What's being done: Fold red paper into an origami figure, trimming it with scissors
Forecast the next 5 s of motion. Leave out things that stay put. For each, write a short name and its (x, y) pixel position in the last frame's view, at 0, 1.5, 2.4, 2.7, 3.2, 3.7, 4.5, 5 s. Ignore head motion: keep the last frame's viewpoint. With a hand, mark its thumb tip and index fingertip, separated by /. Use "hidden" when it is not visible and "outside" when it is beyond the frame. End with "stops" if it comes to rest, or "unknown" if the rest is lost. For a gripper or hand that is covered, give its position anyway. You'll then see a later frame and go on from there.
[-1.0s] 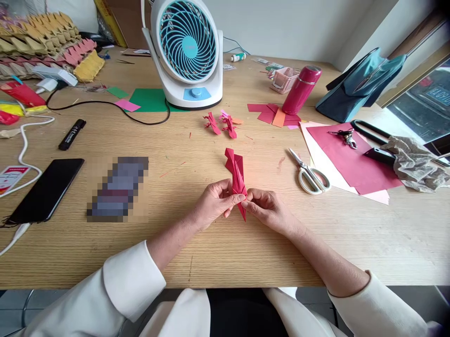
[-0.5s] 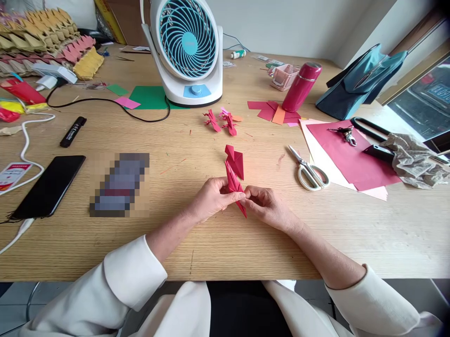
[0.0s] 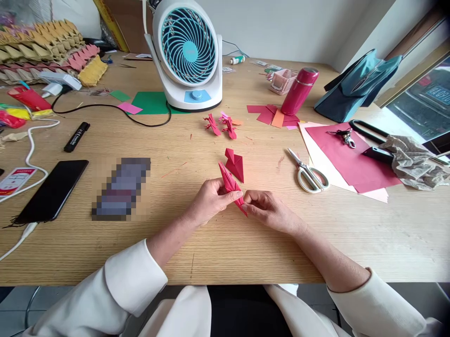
red origami figure: (233, 188) (229, 185) (233, 177) (219, 169) (217, 158) (209, 157) stops
white-handled scissors: (307, 172) (307, 172) (307, 172) (307, 172) (302, 168) (303, 163) (245, 212) (245, 212)
left hand: (246, 194)/(236, 195) (244, 189)/(233, 193) (246, 195)/(239, 199) (235, 182)/(228, 185) (226, 176)/(222, 179) (219, 169)/(212, 175) (214, 169)/(209, 175) (217, 170)/(214, 175)
right hand: (241, 206)/(248, 213) (236, 208)/(247, 214) (238, 204)/(247, 211) (253, 196)/(255, 201) (301, 172)/(305, 170) (300, 170)/(303, 170) (240, 218)/(241, 225) (241, 218)/(242, 224)

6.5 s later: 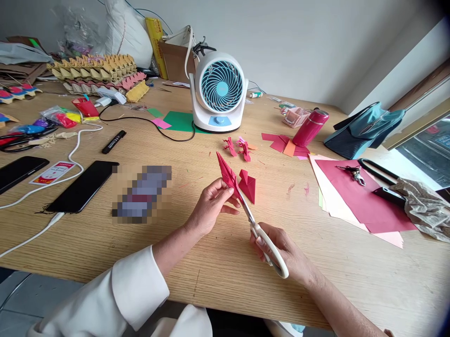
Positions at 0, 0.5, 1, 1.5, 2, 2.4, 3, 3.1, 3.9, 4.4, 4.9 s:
left hand: (239, 189)/(231, 194) (238, 190)/(232, 193) (238, 190)/(233, 193) (238, 191)/(233, 194) (240, 192)/(234, 195) (240, 192)/(235, 195) (243, 195)/(238, 199) (243, 196)/(238, 199) (243, 198)/(241, 201) stops

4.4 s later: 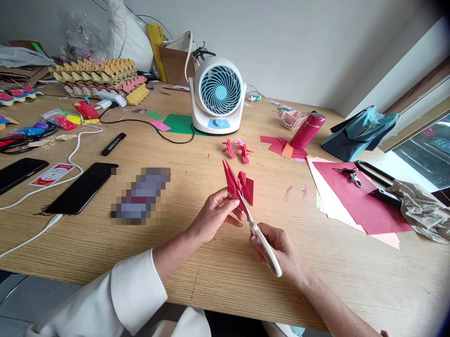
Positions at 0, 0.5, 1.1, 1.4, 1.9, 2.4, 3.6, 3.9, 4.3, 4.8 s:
red origami figure: (233, 185) (233, 185) (229, 183) (228, 185) (243, 201) (256, 218) (251, 216) (251, 222) (251, 238) (252, 238)
white-handled scissors: (256, 231) (256, 231) (256, 233) (278, 217) (306, 205) (311, 209) stops
left hand: (243, 201)/(242, 203) (242, 201)/(242, 204) (235, 197)/(235, 199) (234, 197)/(232, 200) (244, 214)/(243, 215) (252, 233)/(253, 233) (245, 216)/(245, 216) (243, 219)/(245, 221) (248, 230)/(248, 238) (246, 242)/(247, 243)
right hand: (249, 237)/(256, 248) (249, 237)/(256, 249) (249, 240)/(255, 250) (272, 220)/(275, 226) (307, 209)/(311, 211) (259, 215)/(260, 218) (260, 215)/(263, 218) (265, 222)/(266, 226) (265, 238)/(262, 241) (266, 243)/(265, 241)

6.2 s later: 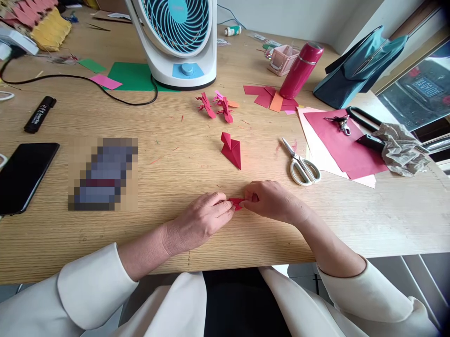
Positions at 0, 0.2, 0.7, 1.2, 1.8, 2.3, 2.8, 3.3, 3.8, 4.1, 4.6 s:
red origami figure: (236, 202) (235, 203) (235, 203) (235, 203) (239, 204) (241, 205) (241, 204) (241, 204) (242, 205) (239, 198) (239, 214)
left hand: (226, 213)/(237, 212) (225, 214)/(237, 212) (225, 215)/(235, 212) (227, 210)/(229, 216) (230, 211)/(235, 211) (230, 212)/(238, 209) (224, 216)/(240, 210) (225, 221)/(240, 210) (225, 219)/(241, 210) (230, 213)/(240, 206) (217, 215)/(233, 212)
right hand: (246, 203)/(252, 207) (239, 202)/(250, 206) (242, 201)/(246, 207) (243, 206)/(240, 212) (245, 221)/(237, 214) (244, 229)/(239, 216) (248, 230)/(242, 222) (246, 231)/(243, 217) (262, 246)/(251, 238) (264, 234)/(250, 225) (247, 216)/(237, 205)

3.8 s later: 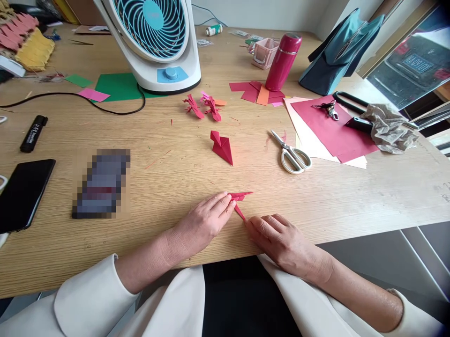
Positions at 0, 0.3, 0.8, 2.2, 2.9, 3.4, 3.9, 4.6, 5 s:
red origami figure: (236, 198) (232, 192) (233, 208) (232, 207) (233, 204) stops
left hand: (220, 213)/(236, 203) (225, 207)/(234, 199) (212, 210)/(227, 206) (221, 202)/(229, 198) (226, 200)/(221, 199) (226, 200)/(221, 204) (225, 201)/(225, 205) (226, 205)/(226, 211) (223, 211)/(224, 218)
right hand: (258, 235)/(247, 229) (258, 223)/(244, 216) (241, 208)/(231, 199) (244, 216)/(232, 212) stops

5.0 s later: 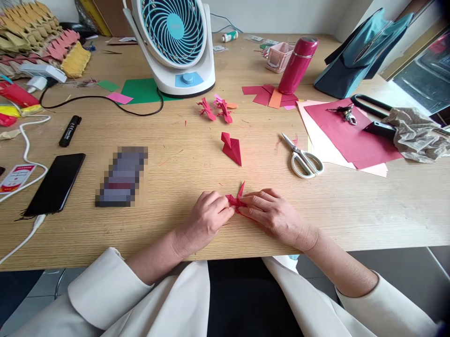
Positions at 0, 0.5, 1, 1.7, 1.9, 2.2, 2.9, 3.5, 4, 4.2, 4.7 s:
red origami figure: (237, 202) (237, 202) (236, 201) (235, 201) (234, 202) (237, 204) (245, 175) (237, 179) (247, 172) (240, 175) (240, 172)
left hand: (230, 209)/(230, 216) (226, 214)/(237, 212) (224, 217)/(234, 213) (224, 219)/(235, 210) (226, 211)/(230, 211) (227, 208)/(228, 209) (237, 180)/(236, 182) (231, 184)/(220, 192) (211, 163)/(212, 172) (228, 178)/(222, 183) (231, 174)/(228, 169)
right hand: (251, 215)/(237, 210) (251, 215)/(239, 210) (250, 216)/(238, 209) (248, 217)/(236, 210) (249, 215)/(234, 208) (250, 216)/(239, 215) (237, 181)/(240, 185) (228, 185)/(234, 190) (240, 172)/(244, 178) (234, 178)/(237, 183) (233, 174)/(235, 177)

